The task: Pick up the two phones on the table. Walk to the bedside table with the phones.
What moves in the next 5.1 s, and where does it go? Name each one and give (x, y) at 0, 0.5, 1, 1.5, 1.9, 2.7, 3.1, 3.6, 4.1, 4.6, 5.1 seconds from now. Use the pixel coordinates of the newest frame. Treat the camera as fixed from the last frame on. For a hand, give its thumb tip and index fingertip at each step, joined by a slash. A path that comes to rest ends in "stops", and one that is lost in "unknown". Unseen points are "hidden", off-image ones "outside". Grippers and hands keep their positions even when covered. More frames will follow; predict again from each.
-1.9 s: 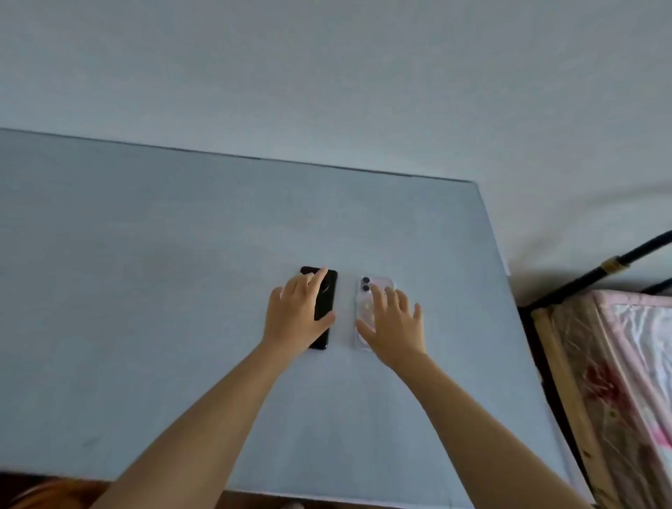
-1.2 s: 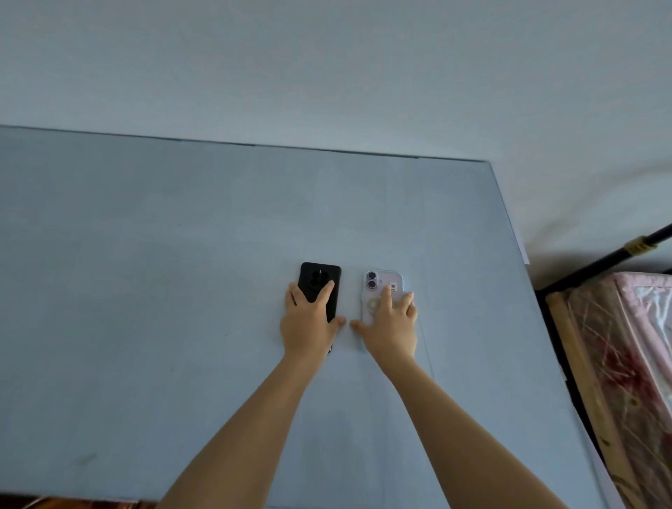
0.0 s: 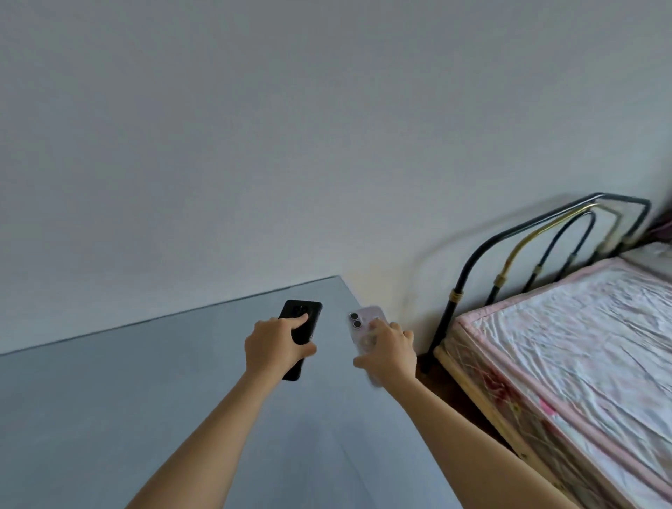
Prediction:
black phone: (297, 338) (392, 324) outside hidden hidden hidden hidden hidden hidden hidden hidden
lavender phone with flower grip: (373, 342) (489, 386) outside hidden hidden hidden hidden hidden hidden hidden hidden
left hand: (313, 343)/(308, 309) (410, 340)/(417, 295) outside unknown
right hand: (355, 359)/(371, 328) (454, 387)/(497, 361) outside unknown

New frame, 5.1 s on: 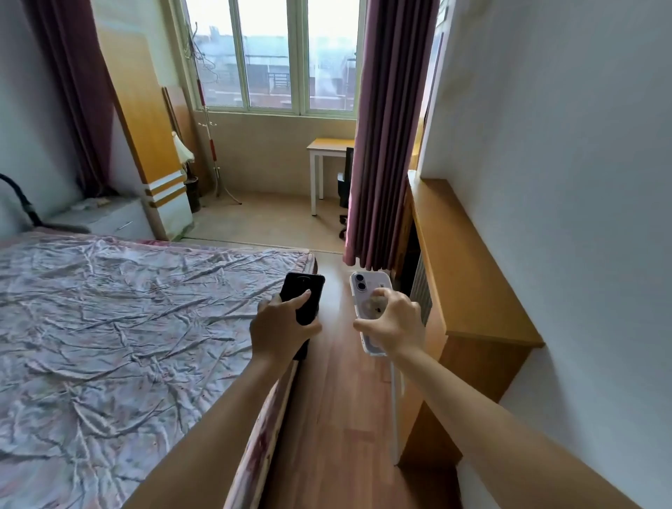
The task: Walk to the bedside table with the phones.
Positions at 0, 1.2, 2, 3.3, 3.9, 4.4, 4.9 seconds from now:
black phone: (300, 315) (310, 180) (322, 156) (257, 141) (215, 146) (173, 147) (135, 147)
lavender phone with flower grip: (374, 312) (348, 177) (350, 152) (275, 136) (228, 140) (189, 141) (149, 141)
left hand: (316, 322)/(309, 287) (319, 182)/(313, 171) (328, 158)/(324, 151) (261, 141)/(253, 136) (219, 145)/(209, 141) (178, 146)/(166, 142) (139, 145)/(127, 142)
right hand: (351, 320)/(370, 293) (340, 181)/(347, 174) (346, 156)/(349, 152) (274, 140)/(270, 136) (228, 144)/(221, 140) (188, 144)/(183, 140) (150, 144)/(142, 141)

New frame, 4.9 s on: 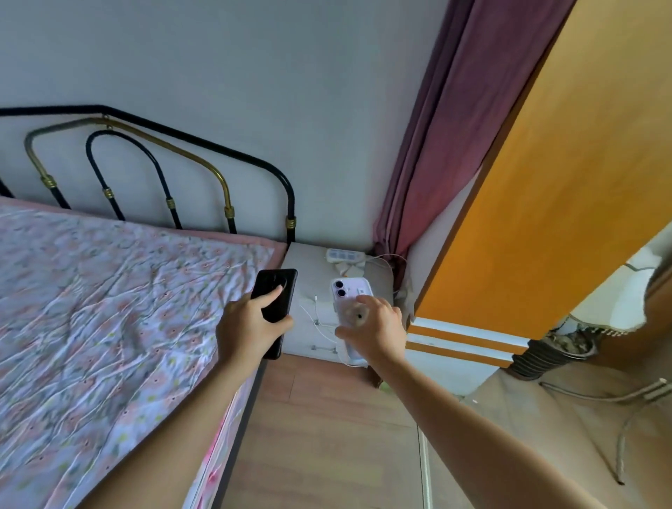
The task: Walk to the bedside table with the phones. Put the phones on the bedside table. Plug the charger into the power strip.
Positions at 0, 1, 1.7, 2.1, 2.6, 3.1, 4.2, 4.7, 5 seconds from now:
black phone: (271, 313) (290, 222) (291, 240) (299, 260) (298, 267) stops
lavender phone with flower grip: (355, 318) (338, 227) (327, 247) (322, 267) (321, 275) stops
small white charger: (342, 268) (342, 268) (342, 268) (342, 268) (342, 268) (342, 268) (342, 257) (343, 252) (342, 251)
left hand: (291, 316)/(281, 283) (301, 226)/(297, 211) (300, 242)/(295, 234) (306, 262)/(302, 255) (306, 271)/(302, 264) (309, 277)/(304, 265) (335, 259)/(334, 249) stops
right hand: (338, 330)/(353, 299) (327, 231)/(337, 221) (321, 250)/(328, 242) (313, 269)/(324, 262) (311, 278)/(326, 268) (309, 274)/(326, 266) (333, 257)/(346, 252) (341, 249)/(350, 245) (339, 248)/(348, 244)

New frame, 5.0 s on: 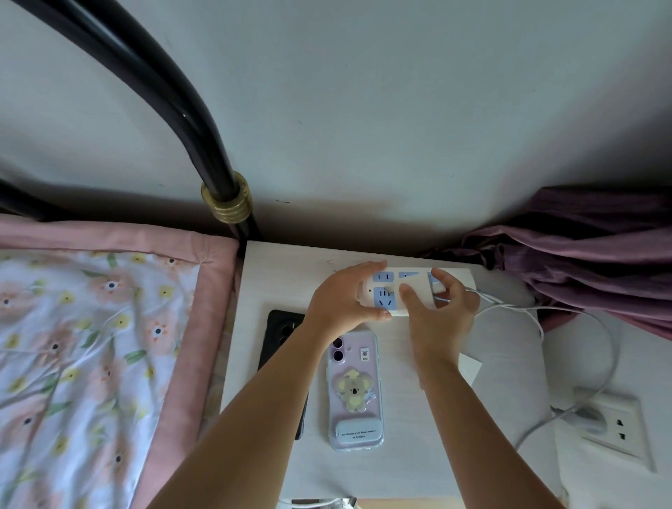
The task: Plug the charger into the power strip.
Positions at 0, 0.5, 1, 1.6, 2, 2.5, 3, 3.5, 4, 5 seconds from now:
small white charger: (414, 291) (399, 292) (388, 298) (380, 297) (390, 299) stops
large white charger: (467, 369) (467, 369) (467, 369) (467, 369) (467, 369) (450, 377) (476, 293) (467, 279) (453, 275) (446, 270)
left hand: (390, 314)/(383, 262) (389, 311)/(383, 262) (391, 311)/(381, 262) (384, 314)/(382, 265) (414, 344)/(411, 273) (427, 304)/(421, 275) (421, 274)/(426, 266) (422, 272)/(423, 265) (423, 272)/(422, 265) (400, 278)/(397, 301)
right hand: (408, 283)/(433, 266) (390, 294)/(409, 272) (382, 298)/(393, 279) (374, 311)/(382, 283) (438, 367)/(475, 332) (435, 361)/(444, 357) (455, 298)/(465, 284) (448, 286)/(475, 269) (441, 283)/(462, 272) (442, 286)/(462, 265)

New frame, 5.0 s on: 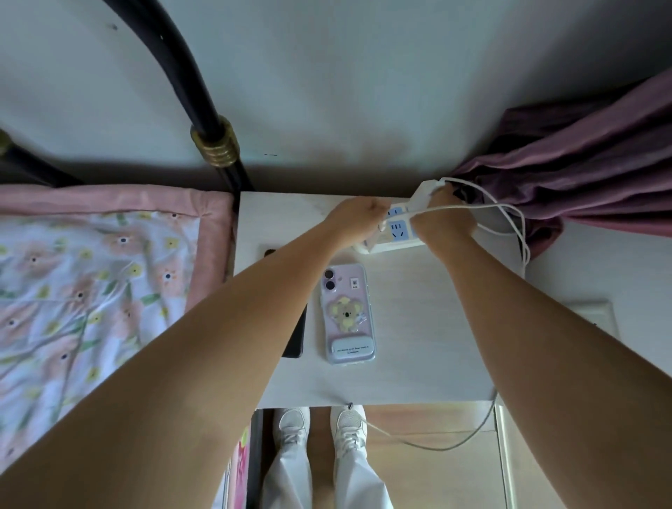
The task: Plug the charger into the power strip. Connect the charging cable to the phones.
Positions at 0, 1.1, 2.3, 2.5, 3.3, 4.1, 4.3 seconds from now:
white charging cable: (462, 442) (462, 442) (456, 460) (451, 451) (453, 456) (455, 452) (455, 449)
left hand: (381, 206)/(380, 228) (357, 271)/(348, 241) (356, 268)/(353, 255) (356, 264)/(354, 260) (366, 268)/(360, 259) (372, 276)/(366, 256) (373, 279)/(366, 255)
right hand: (423, 217)/(442, 196) (337, 439)/(356, 410) (357, 376)/(351, 399) (359, 379)/(357, 400) (354, 373)/(345, 392) (354, 365)/(353, 373) (355, 375)/(350, 373)

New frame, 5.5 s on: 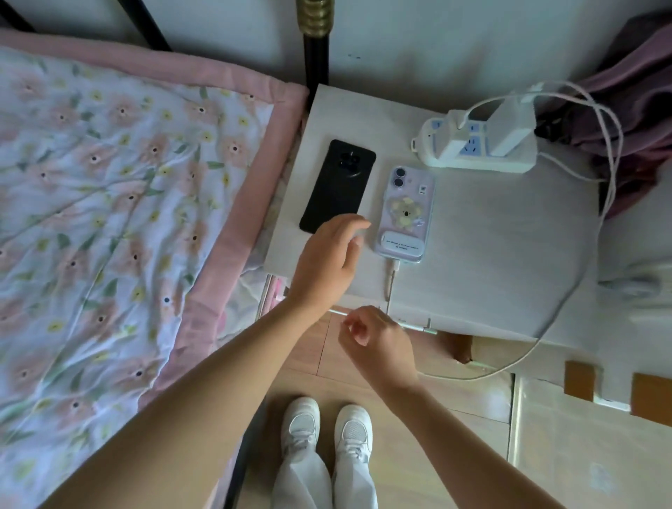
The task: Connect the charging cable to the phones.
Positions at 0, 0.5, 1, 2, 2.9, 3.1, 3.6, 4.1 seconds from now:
black phone: (338, 189) (338, 189) (338, 189) (340, 200) (340, 234) (341, 233) (342, 231) (342, 212)
white charging cable: (338, 312) (360, 327) (382, 342) (383, 303) (387, 328) (391, 326) (393, 329) (398, 322)
left hand: (356, 237)/(363, 225) (329, 292)/(335, 293) (316, 268)/(325, 264) (358, 189)/(356, 138) (348, 210)/(344, 175) (354, 198)/(345, 176) (357, 209)/(343, 179) (351, 188)/(346, 150)

